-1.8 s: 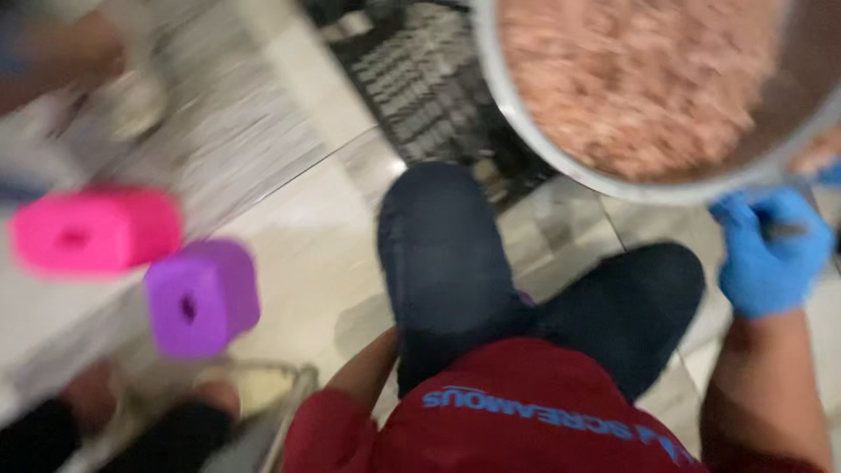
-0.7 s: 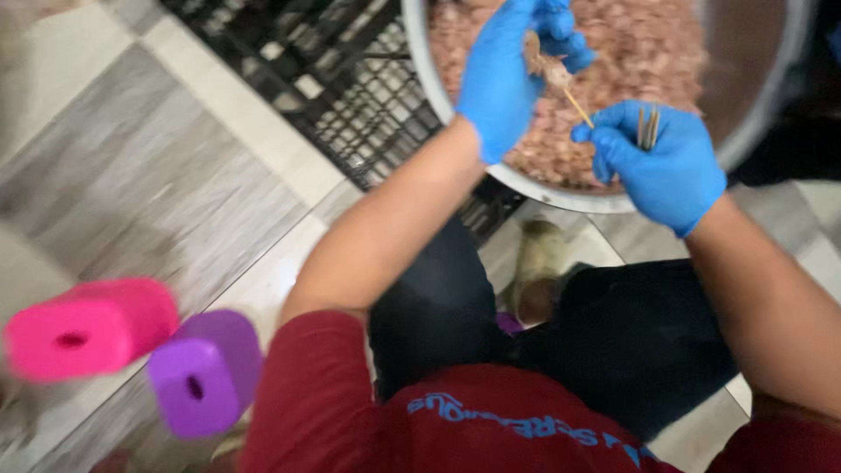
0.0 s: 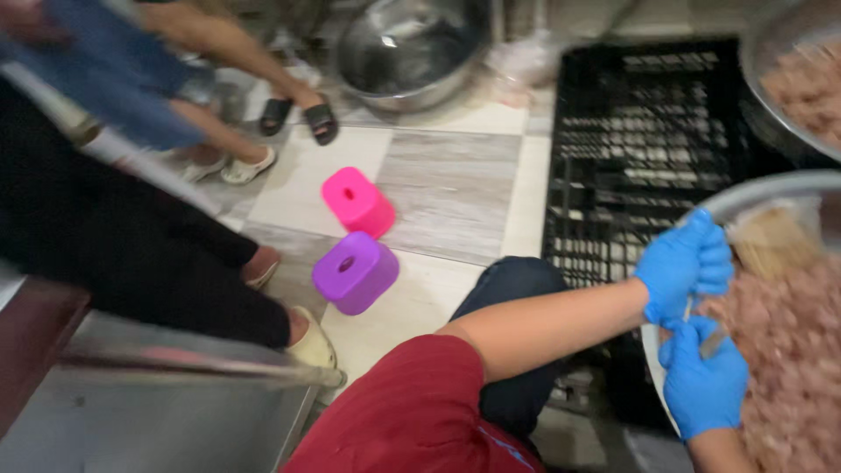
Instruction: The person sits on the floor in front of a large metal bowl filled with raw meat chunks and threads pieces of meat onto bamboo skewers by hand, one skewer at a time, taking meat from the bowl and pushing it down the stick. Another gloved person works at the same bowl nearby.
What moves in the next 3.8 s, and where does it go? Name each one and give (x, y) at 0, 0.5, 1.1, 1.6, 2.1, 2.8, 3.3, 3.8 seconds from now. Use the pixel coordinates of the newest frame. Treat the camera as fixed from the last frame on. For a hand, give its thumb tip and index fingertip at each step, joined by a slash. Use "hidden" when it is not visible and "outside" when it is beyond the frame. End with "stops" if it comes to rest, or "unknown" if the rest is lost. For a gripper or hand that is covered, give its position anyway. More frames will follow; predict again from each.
bunch of bamboo skewers: (714, 343) (752, 342) outside outside outside outside stops
bamboo skewer with meat: (687, 305) (725, 307) outside outside outside (840, 361) stops
raw meat chunk: hidden hidden hidden hidden (762, 318) (800, 310) stops
left hand: (706, 212)/(695, 250) (767, 212)/(746, 249) (754, 288)/(739, 296) (689, 335)/(691, 337) (774, 327)/(784, 330) (789, 298)/(807, 307) (792, 301)/(811, 306) (796, 302)/(813, 307)
right hand: (682, 328)/(671, 337) (715, 319)/(704, 336) outside outside outside outside stops

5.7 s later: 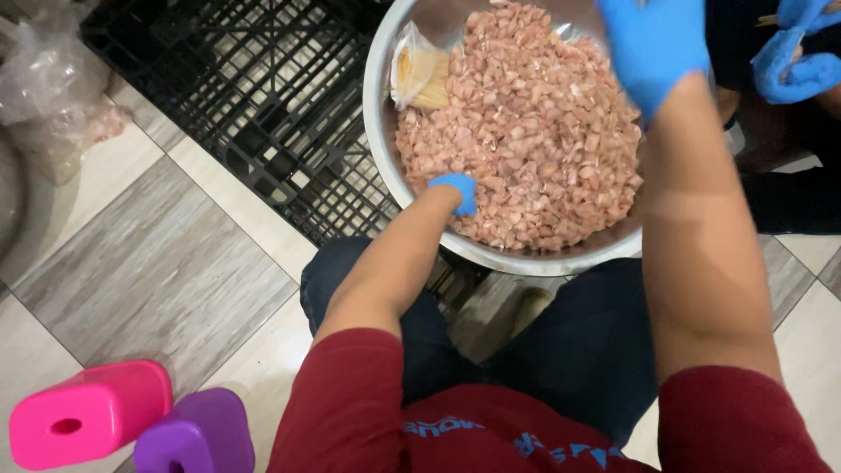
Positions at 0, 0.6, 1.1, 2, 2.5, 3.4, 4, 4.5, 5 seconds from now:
bunch of bamboo skewers: hidden (582, 128) (538, 142) (535, 155) (539, 155) (524, 162) (540, 158) (547, 146) (561, 154)
bamboo skewer with meat: hidden hidden hidden (513, 156) (516, 160) (510, 164) (509, 162) (514, 150) (533, 164)
raw meat chunk: hidden hidden (486, 158) (487, 138) (487, 140) (480, 144) (490, 146) (503, 145) (518, 159)
left hand: (470, 211)/(467, 200) (471, 207)/(466, 206) (489, 162)/(495, 149) (490, 146)/(497, 132) (490, 149)/(496, 134) (482, 155)/(490, 141) (490, 151)/(499, 141) (467, 155)/(468, 148) (453, 187)/(455, 170)
right hand: outside/(610, 4) (575, 148)/(574, 155) (540, 162)/(543, 157) (539, 170)/(544, 156) (542, 171)/(544, 169) (532, 178)/(526, 165) (529, 170)/(528, 169) (543, 161)/(539, 158) (559, 179)/(556, 172)

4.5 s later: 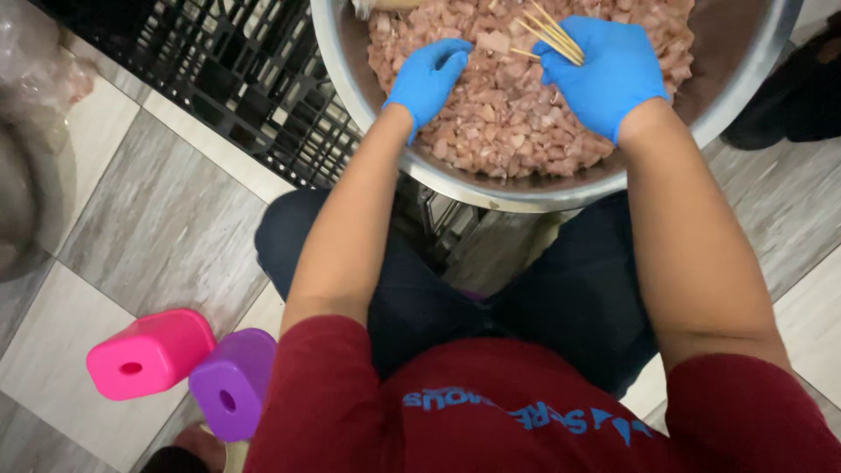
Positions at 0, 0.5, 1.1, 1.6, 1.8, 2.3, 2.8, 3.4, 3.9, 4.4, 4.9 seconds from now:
bunch of bamboo skewers: (552, 34) (576, 42) (572, 41) (560, 61) (556, 76) (545, 51) (541, 51) (517, 56) (517, 50) (512, 47) (558, 34)
bamboo skewer with meat: (507, 47) (537, 62) (534, 54) (526, 77) (524, 90) (517, 65) (499, 46) (477, 58) (479, 59) (484, 57) (512, 36)
raw meat chunk: (493, 42) (518, 58) (518, 49) (509, 75) (508, 89) (500, 62) (487, 38) (466, 44) (471, 46) (484, 59) (516, 40)
raw meat chunk: hidden hidden hidden hidden hidden (445, 60) (415, 28) (442, 23) (456, 34) (475, 45) (500, 22)
left hand: (460, 57)/(462, 47) (451, 100)/(452, 78) (443, 56)/(441, 48) (442, 117)/(450, 104) (450, 115)/(451, 110) (447, 27)/(469, 51) (406, 15)/outside (428, 11)/(450, 1) (440, 24)/(463, 15) (456, 34)/(479, 33) (426, 15)/outside
right hand: (547, 58)/(541, 54) (573, 78)/(569, 68) (569, 69)/(568, 64) (560, 86)/(567, 81) (558, 99)/(563, 91) (548, 76)/(549, 62) (532, 67)/(524, 64) (506, 79)/(496, 80) (502, 76)/(491, 73) (497, 65)/(493, 73) (542, 50)/(535, 57)

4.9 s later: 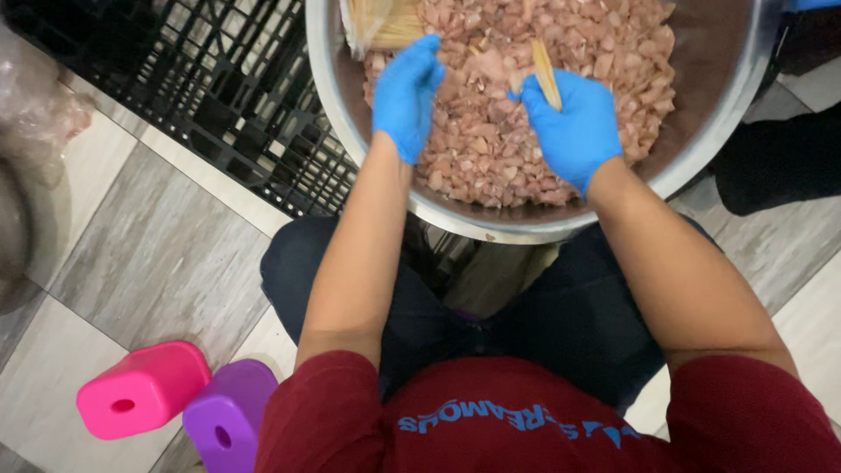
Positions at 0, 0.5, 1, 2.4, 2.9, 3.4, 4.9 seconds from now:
bunch of bamboo skewers: (545, 75) (570, 78) (564, 73) (553, 52) (555, 70) (547, 66) (521, 93)
bamboo skewer with meat: (502, 76) (532, 76) (524, 77) (518, 68) (518, 73) (506, 71) (460, 92)
raw meat chunk: (506, 80) hidden hidden hidden hidden hidden (474, 102)
raw meat chunk: (490, 64) hidden hidden hidden hidden hidden (452, 87)
left hand: (418, 54)/(424, 37) (424, 124)/(431, 120) (415, 111)/(416, 113) (423, 100)/(415, 89) (417, 112)/(420, 110) (426, 58)/(437, 56) (427, 55)/(439, 52)
right hand: (531, 89)/(524, 95) (555, 86)/(552, 96) (552, 81)/(546, 86) (545, 77)/(541, 80) (545, 78)/(542, 75) (533, 81)/(533, 88) (493, 117)/(483, 119)

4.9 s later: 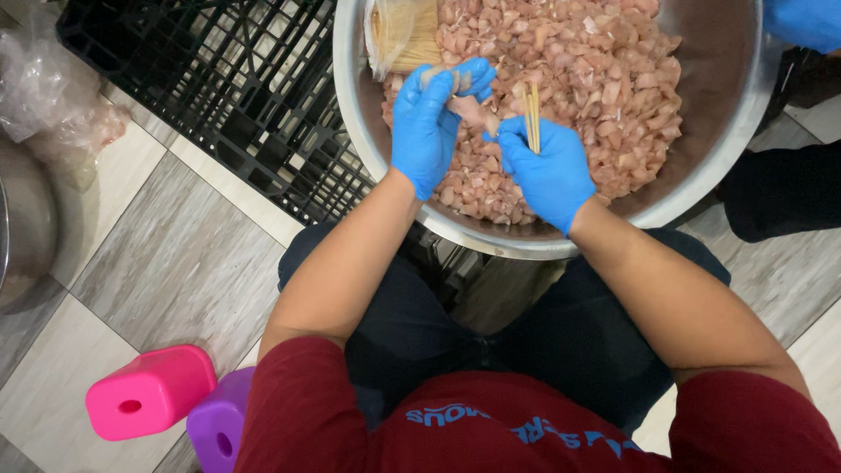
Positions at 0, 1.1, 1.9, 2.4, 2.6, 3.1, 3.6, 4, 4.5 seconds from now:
bunch of bamboo skewers: (532, 117) (510, 130) (501, 122) (525, 128) (543, 110) (599, 56) (552, 93) (535, 109) (535, 107)
bamboo skewer with meat: (474, 114) (461, 138) (443, 104) hidden hidden hidden hidden hidden hidden
bamboo skewer with meat: hidden hidden hidden hidden hidden hidden (529, 104) (515, 112) (506, 109)
raw meat chunk: (488, 124) hidden (445, 107) hidden hidden hidden hidden hidden hidden
raw meat chunk: (467, 109) hidden (431, 92) hidden hidden hidden hidden hidden hidden
raw meat chunk: (444, 79) hidden (413, 75) hidden hidden hidden hidden hidden hidden
left hand: (444, 79)/(456, 76) (417, 81)/(437, 99) (367, 63)/(430, 49) (472, 159)/(465, 144) (478, 157)/(473, 155) (482, 141)/(482, 135) (475, 77)/(481, 72) (469, 78)/(487, 67) (488, 84)/(504, 73)
right hand: (505, 139)/(496, 140) (482, 151)/(477, 152) (476, 135)/(466, 145) (517, 145)/(511, 112) unknown

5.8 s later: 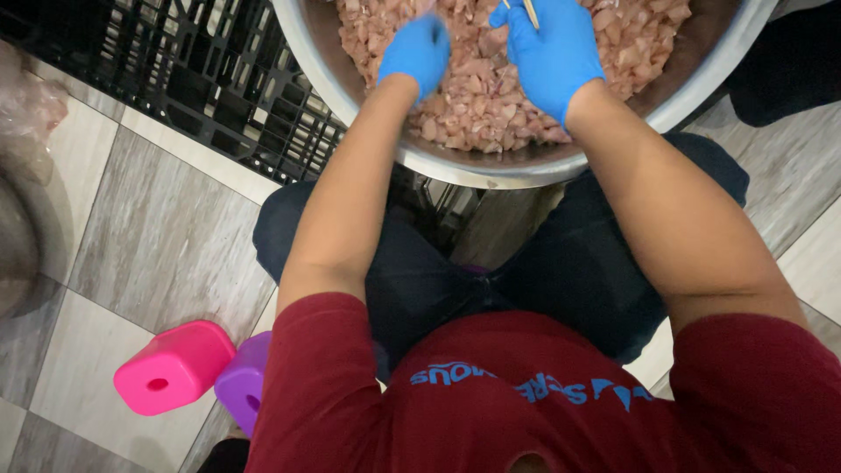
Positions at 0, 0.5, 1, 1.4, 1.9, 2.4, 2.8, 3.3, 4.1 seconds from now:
bunch of bamboo skewers: (530, 12) (509, 2) outside (509, 17) (514, 10) (517, 2) outside outside (460, 18)
bamboo skewer with meat: (501, 5) (486, 6) outside (491, 25) (490, 17) (480, 8) (480, 0) outside (435, 20)
raw meat chunk: hidden (483, 5) outside (490, 25) (493, 19) (489, 14) (487, 9) (480, 3) hidden
raw meat chunk: hidden hidden hidden (454, 7) (455, 0) outside outside outside hidden
left hand: (441, 33)/(443, 29) (429, 104)/(432, 95) (450, 40)/(448, 53) (448, 18)/outside outside outside outside outside outside
right hand: (512, 14)/(500, 21) (509, 31)/(498, 33) (531, 3)/(518, 10) (521, 36)/(513, 35) (519, 34)/(515, 33) (514, 29)/(509, 36) (511, 27)/(502, 33) (504, 19)/(494, 28) (460, 42)/(451, 47)

